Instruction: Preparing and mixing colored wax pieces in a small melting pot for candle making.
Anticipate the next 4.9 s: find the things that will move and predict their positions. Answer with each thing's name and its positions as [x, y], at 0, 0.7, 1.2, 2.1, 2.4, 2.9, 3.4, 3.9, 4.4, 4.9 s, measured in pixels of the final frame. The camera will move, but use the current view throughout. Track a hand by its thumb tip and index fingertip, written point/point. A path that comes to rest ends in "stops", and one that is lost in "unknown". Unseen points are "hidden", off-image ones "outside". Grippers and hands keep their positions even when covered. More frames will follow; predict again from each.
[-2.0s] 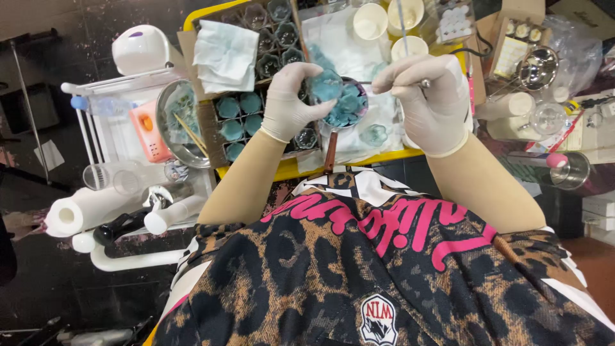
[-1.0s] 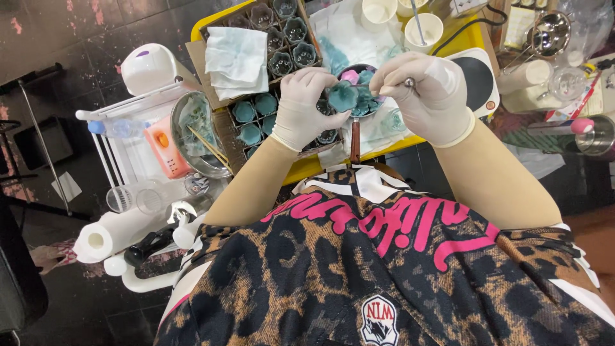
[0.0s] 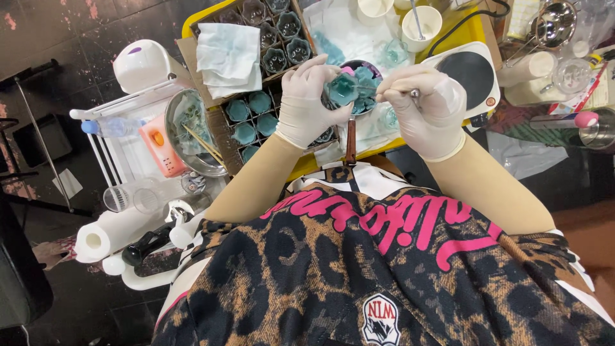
long thin metal scraper: [392, 96] [381, 108] [383, 94] [383, 97] [389, 98] [382, 108] [384, 100] [390, 97] [406, 94] [406, 96]
left hand: [349, 106]/[333, 79] [350, 109]/[337, 81] [351, 107]/[338, 83] [345, 104]/[334, 78] [346, 106]/[327, 85] [343, 102]/[327, 81] [337, 106]/[327, 76] [327, 104]/[327, 76] [318, 102]/[331, 75] [318, 86]/[329, 74]
right hand: [386, 92]/[399, 88] [377, 103]/[392, 100] [386, 87]/[402, 87] [393, 94]/[406, 92] [404, 92]/[419, 90] [389, 109]/[402, 110] [399, 94]/[408, 98] [416, 90]/[422, 94] [438, 84]/[441, 85] [437, 93]/[444, 92]

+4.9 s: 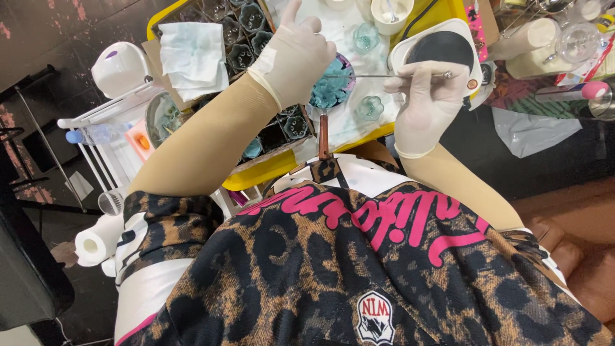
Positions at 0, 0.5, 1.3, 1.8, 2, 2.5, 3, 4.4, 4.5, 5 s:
long thin metal scraper: [389, 76] [383, 80] [389, 71] [387, 77] [386, 80] [377, 90] [377, 89] [356, 97] [357, 92] [382, 76]
left hand: [300, 75]/[310, 60] [299, 75]/[309, 61] [309, 84]/[315, 54] [308, 86]/[316, 52] [308, 73]/[316, 50] [306, 70]/[314, 49] [310, 86]/[311, 48] [299, 71]/[308, 58] [298, 75]/[309, 56] [302, 87]/[302, 61]
right hand: [421, 70]/[428, 68] [412, 75]/[416, 74] [435, 66]/[435, 67] [430, 68]/[428, 71] [429, 75]/[430, 76] [418, 88]/[419, 88] [415, 94]/[419, 93] [370, 104]/[377, 104] [374, 99]/[383, 99] [417, 73]/[417, 74]

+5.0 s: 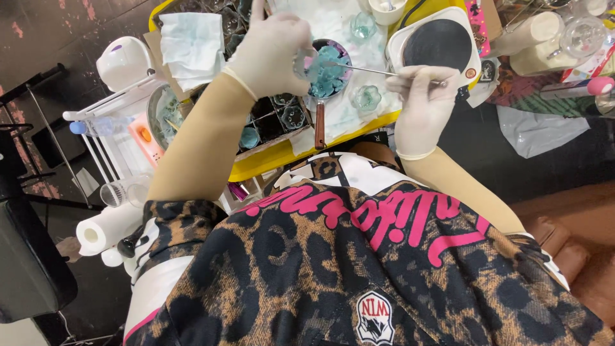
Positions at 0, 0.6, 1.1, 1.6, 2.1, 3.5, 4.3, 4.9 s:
long thin metal scraper: [386, 73] [387, 84] [352, 106] [400, 71] [536, 35] outside [611, 31] outside
flower-shaped glass candle cup: [307, 65] [296, 62] [288, 74] [297, 84] [389, 84] [533, 58] stops
flower-shaped glass candle cup: [366, 98] [366, 98] [366, 98] [366, 98] [366, 98] [366, 98] [366, 98] [390, 105]
left hand: [304, 84]/[304, 57] [301, 81]/[295, 56] [306, 91]/[290, 68] [301, 99]/[301, 73] [390, 105]/[384, 73] [422, 117]/[404, 85] [409, 115]/[389, 105] [431, 115]/[408, 101]
right hand: [423, 71]/[423, 72] [420, 87]/[426, 86] [366, 122]/[365, 129] [448, 70]/[451, 63] outside/[614, 34] outside outside outside

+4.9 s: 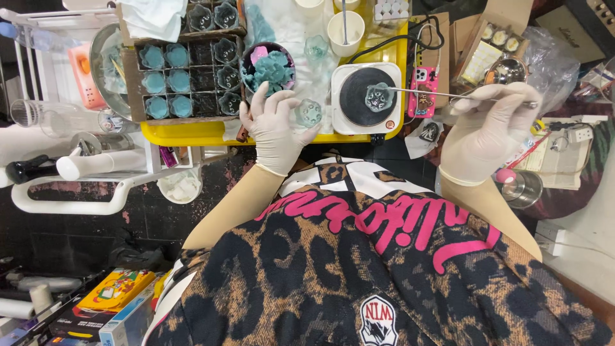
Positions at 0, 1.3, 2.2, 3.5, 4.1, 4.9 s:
long thin metal scraper: [452, 95] [287, 111] [283, 122] [285, 115] [294, 120] [333, 104]
flower-shaped glass candle cup: [308, 113] [311, 79] [303, 81] [298, 75] [294, 74] [311, 82]
left hand: [318, 127]/[300, 105] [305, 92]/[292, 62] [301, 89]/[282, 63] [297, 87]/[276, 59] [292, 91]/[273, 59] [304, 106]/[302, 67]
right hand: [519, 94]/[509, 92] [296, 141]/[279, 140] [298, 186]/[275, 160] [303, 177]/[283, 156] [309, 173]/[290, 157] [355, 111]/[353, 114]

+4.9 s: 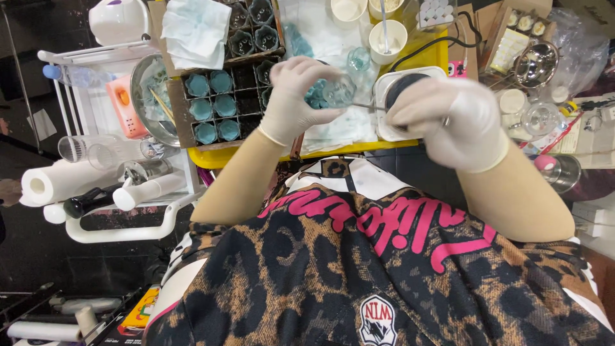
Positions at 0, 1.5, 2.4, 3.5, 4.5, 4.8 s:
long thin metal scraper: [382, 110] [346, 67] [345, 98] [334, 129] [355, 117] [357, 93]
flower-shaped glass candle cup: [337, 90] [336, 116] [331, 94] [320, 92] [311, 93] [305, 98]
left hand: [341, 114]/[338, 78] [330, 137]/[338, 107] [335, 113]/[333, 76] [327, 103]/[311, 77] [319, 101]/[300, 79] [313, 105]/[289, 92]
right hand: [405, 114]/[405, 117] [361, 25]/[362, 34] [335, 106]/[345, 92] [357, 178]/[351, 165] [383, 134]/[379, 141] [384, 93]/[393, 88]

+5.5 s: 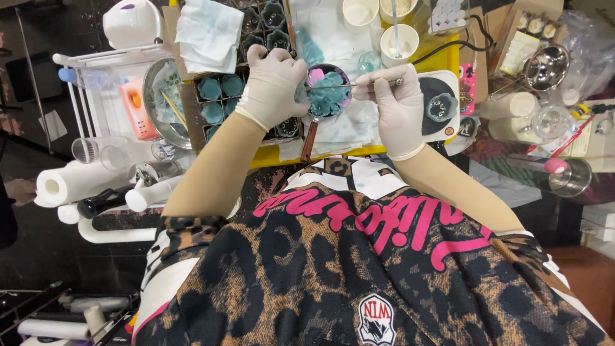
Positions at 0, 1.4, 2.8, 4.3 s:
long thin metal scraper: [351, 85] [362, 87] [366, 81] [470, 81]
left hand: [303, 107]/[299, 81] [294, 87]/[307, 73] [256, 84]/[232, 69] [356, 70]/[352, 55]
right hand: [378, 79]/[378, 78] [387, 81]/[388, 82] [397, 79]/[398, 79] [522, 84]/[526, 87]

